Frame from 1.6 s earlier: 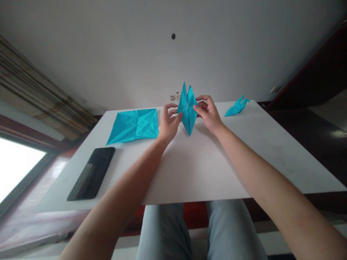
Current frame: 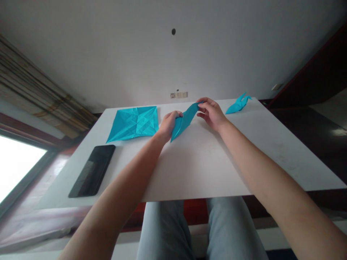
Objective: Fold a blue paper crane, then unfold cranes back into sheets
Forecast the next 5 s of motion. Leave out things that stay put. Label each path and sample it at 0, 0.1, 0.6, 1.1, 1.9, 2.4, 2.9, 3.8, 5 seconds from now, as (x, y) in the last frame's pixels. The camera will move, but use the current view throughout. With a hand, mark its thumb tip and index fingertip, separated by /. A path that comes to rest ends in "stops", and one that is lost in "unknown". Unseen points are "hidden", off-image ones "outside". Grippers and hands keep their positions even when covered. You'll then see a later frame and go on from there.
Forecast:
blue origami paper: (184, 121) (184, 120) (184, 120) (188, 111) (190, 112) (187, 111) (184, 109) (188, 113) (186, 106)
left hand: (179, 115)/(182, 117) (179, 115)/(180, 117) (179, 116)/(179, 117) (182, 113)/(183, 111) (190, 118)/(182, 108) (188, 119)/(179, 106) (187, 114)/(184, 107) (192, 119)/(190, 110) (178, 106)/(179, 104)
right hand: (196, 105)/(198, 102) (197, 105)/(199, 102) (198, 99)/(202, 99) (197, 98)/(198, 103) (192, 106)/(195, 107) (190, 109)/(191, 108) (191, 108)/(189, 101) (186, 115)/(188, 104) (192, 104)/(192, 106)

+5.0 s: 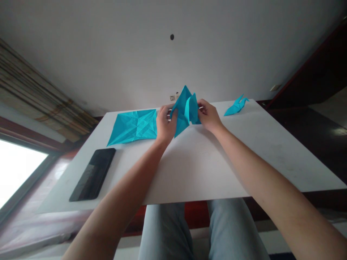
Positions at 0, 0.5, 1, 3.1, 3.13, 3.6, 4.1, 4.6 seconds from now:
blue origami paper: (185, 109) (184, 106) (177, 106) (181, 107) (181, 107) (176, 108) (182, 112) (190, 110)
left hand: (177, 109)/(177, 107) (171, 108)/(172, 107) (175, 112)/(174, 112) (181, 109)/(182, 112) (182, 109)/(182, 113) (178, 111)/(176, 115) (181, 113)/(178, 114) (185, 112)/(183, 112)
right hand: (190, 107)/(191, 109) (194, 103)/(195, 104) (188, 108)/(189, 109) (191, 106)/(189, 111) (191, 106)/(189, 111) (191, 114)/(188, 113) (201, 99)/(201, 99) (198, 102)/(197, 102)

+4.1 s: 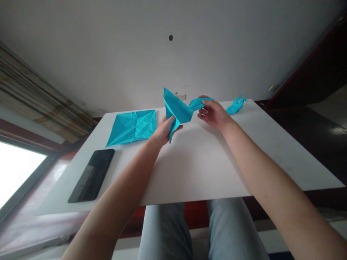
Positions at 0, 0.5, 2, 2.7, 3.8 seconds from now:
blue origami paper: (181, 112) (188, 110) (180, 110) (187, 124) (184, 129)
left hand: (180, 113)/(177, 115) (183, 112)/(182, 112) (165, 105)/(164, 110) (179, 122)/(181, 117) (191, 130)/(169, 117)
right hand: (200, 100)/(199, 99) (197, 102)/(196, 102) (195, 105)/(197, 102) (194, 122)/(198, 110) (184, 125)/(187, 114)

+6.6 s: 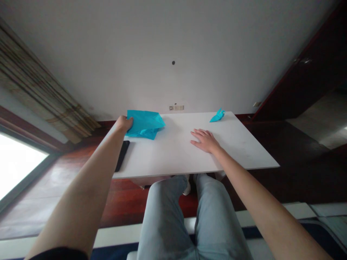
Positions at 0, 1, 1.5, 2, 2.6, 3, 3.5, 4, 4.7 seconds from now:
blue paper crane: (218, 116) (216, 117) (184, 117) (180, 120) stops
left hand: (137, 117)/(133, 118) (178, 126)/(179, 126) (181, 129)/(178, 119) (178, 122)/(178, 121) (172, 120)/(174, 120) (173, 120)/(174, 120) (174, 122)/(174, 121) (174, 123)/(174, 120) (178, 124)/(174, 119)
right hand: (190, 141)/(191, 133) (217, 117)/(214, 114) (184, 114)/(186, 110) (182, 118)/(185, 115) (183, 117)/(183, 119) (184, 115)/(184, 121) (182, 117)/(183, 122) (186, 114)/(187, 118) unknown

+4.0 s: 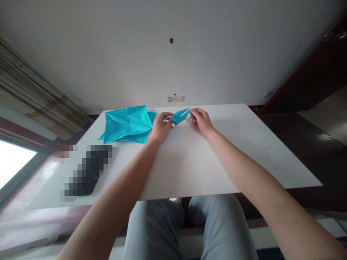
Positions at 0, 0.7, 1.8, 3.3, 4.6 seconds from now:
left hand: (173, 120)/(172, 116) (178, 122)/(173, 114) (179, 120)/(176, 115) (182, 121)/(176, 123) (174, 111)/(176, 118)

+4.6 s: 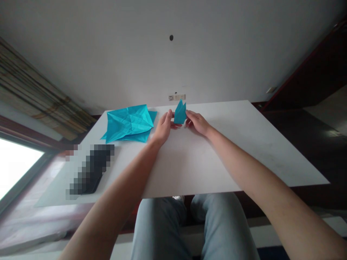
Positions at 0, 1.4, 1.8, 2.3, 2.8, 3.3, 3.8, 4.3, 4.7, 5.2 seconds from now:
blue paper crane: (180, 114) (182, 123) (182, 123) (180, 119) (175, 113) (179, 120) (181, 120) (179, 121) (180, 120) (181, 118)
left hand: (174, 109)/(177, 117) (180, 119)/(176, 122) (179, 120)/(176, 122) (179, 114)/(175, 118) (176, 110)/(168, 108) (178, 118)/(175, 114) (176, 115)/(177, 115) (182, 119)/(170, 110) (182, 118)/(176, 114) (182, 121)/(176, 118)
right hand: (185, 109)/(181, 120) (180, 120)/(186, 114) (181, 120)/(183, 110) (178, 122)/(180, 121) (176, 125)/(180, 125) (178, 120)/(184, 114) (180, 115)/(184, 116) (179, 117)/(181, 119) (180, 116)/(183, 117) (181, 113)/(185, 111)

